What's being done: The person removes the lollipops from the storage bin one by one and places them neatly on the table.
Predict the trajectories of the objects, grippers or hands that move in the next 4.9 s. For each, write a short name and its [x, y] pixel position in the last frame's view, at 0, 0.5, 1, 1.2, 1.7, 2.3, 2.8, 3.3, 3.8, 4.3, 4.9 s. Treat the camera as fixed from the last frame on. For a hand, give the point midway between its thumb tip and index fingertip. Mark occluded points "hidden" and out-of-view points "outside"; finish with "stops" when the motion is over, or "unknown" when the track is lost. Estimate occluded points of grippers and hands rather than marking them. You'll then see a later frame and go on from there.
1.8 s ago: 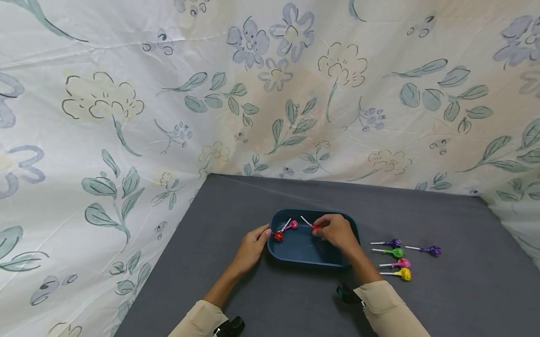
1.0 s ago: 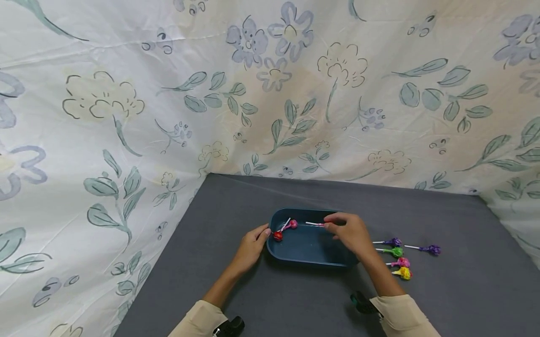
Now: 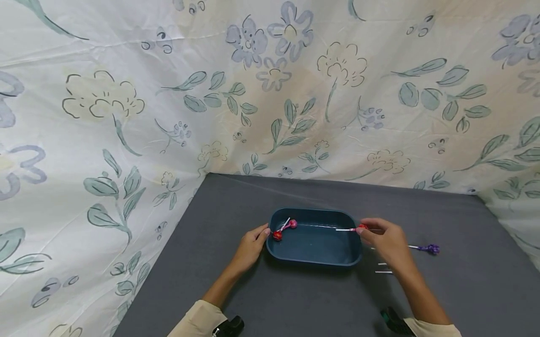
red lollipop: [354, 229] [370, 233] [385, 235] [390, 238] [400, 242] [414, 247] [426, 252] stops
right hand: [361, 226] [377, 228] [390, 232] [395, 234] [407, 239] [423, 244] [436, 249] [438, 249] [438, 251] [436, 245] [418, 230]

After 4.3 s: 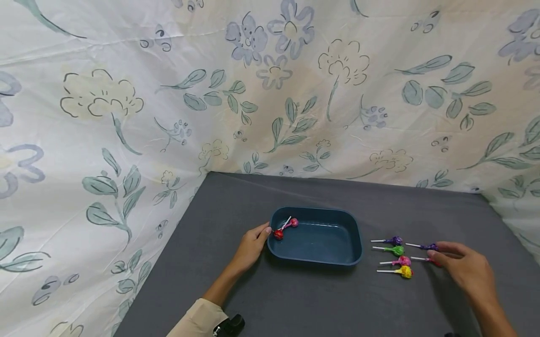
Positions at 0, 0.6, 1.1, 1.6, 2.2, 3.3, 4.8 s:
right hand: [439, 249] [420, 234] [395, 225] [373, 222] [353, 219] [318, 219] [299, 219]

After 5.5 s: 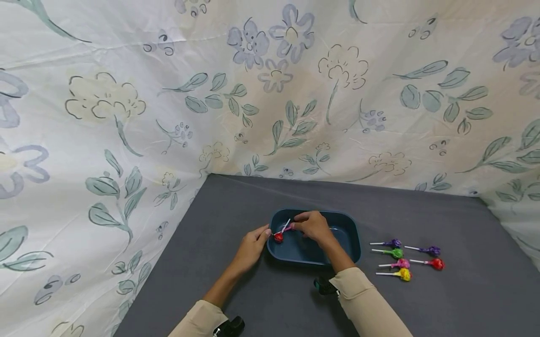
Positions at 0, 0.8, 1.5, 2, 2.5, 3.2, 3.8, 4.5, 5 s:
pink lollipop: [289, 227] [289, 233] [298, 231] [305, 228] [313, 229] [330, 232] [350, 236] [384, 246] [398, 257]
right hand: [294, 223] [294, 231] [304, 230] [311, 229] [318, 227] [336, 230] [358, 233] [391, 243] [407, 254]

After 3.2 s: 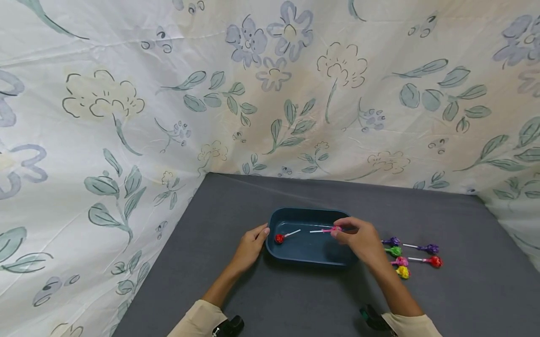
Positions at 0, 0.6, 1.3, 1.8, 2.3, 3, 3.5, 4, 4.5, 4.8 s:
pink lollipop: [329, 230] [349, 234] [383, 243] [395, 255] [416, 262] [434, 271] [430, 281] [428, 280] [432, 280] [432, 280]
right hand: [335, 229] [356, 231] [389, 241] [405, 252] [427, 259] [445, 273] [448, 284] [446, 281] [441, 270] [428, 259]

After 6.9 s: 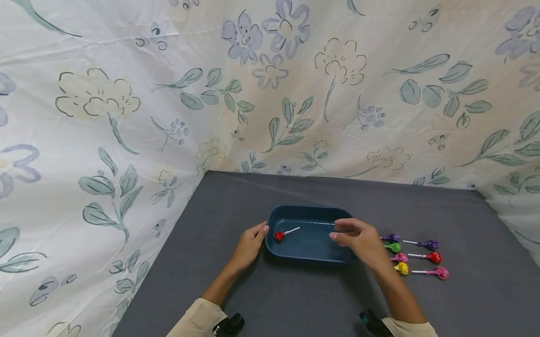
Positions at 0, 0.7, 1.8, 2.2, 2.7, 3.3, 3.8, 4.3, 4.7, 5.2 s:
red lollipop: [284, 234] [284, 234] [284, 234] [284, 234] [282, 235] [281, 235] [281, 237] [290, 230] [300, 227] [309, 229]
right hand: [335, 229] [314, 230] [292, 229] [288, 229] [284, 231] [279, 235] [280, 238] [288, 231] [298, 227] [308, 225]

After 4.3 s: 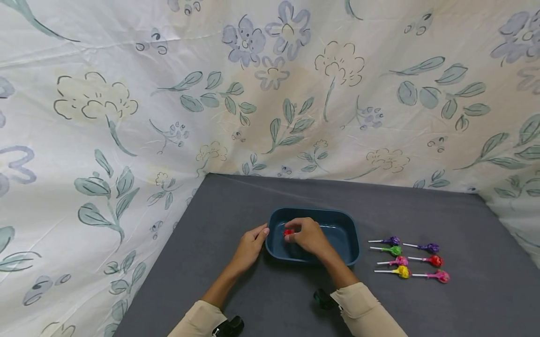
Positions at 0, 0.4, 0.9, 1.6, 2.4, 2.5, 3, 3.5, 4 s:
red lollipop: [289, 233] [298, 230] [308, 233] [324, 232] [351, 238] [355, 238] [375, 248] [398, 258] [418, 269]
right hand: [287, 234] [296, 231] [307, 228] [327, 228] [354, 233] [358, 234] [379, 243] [402, 253] [424, 261]

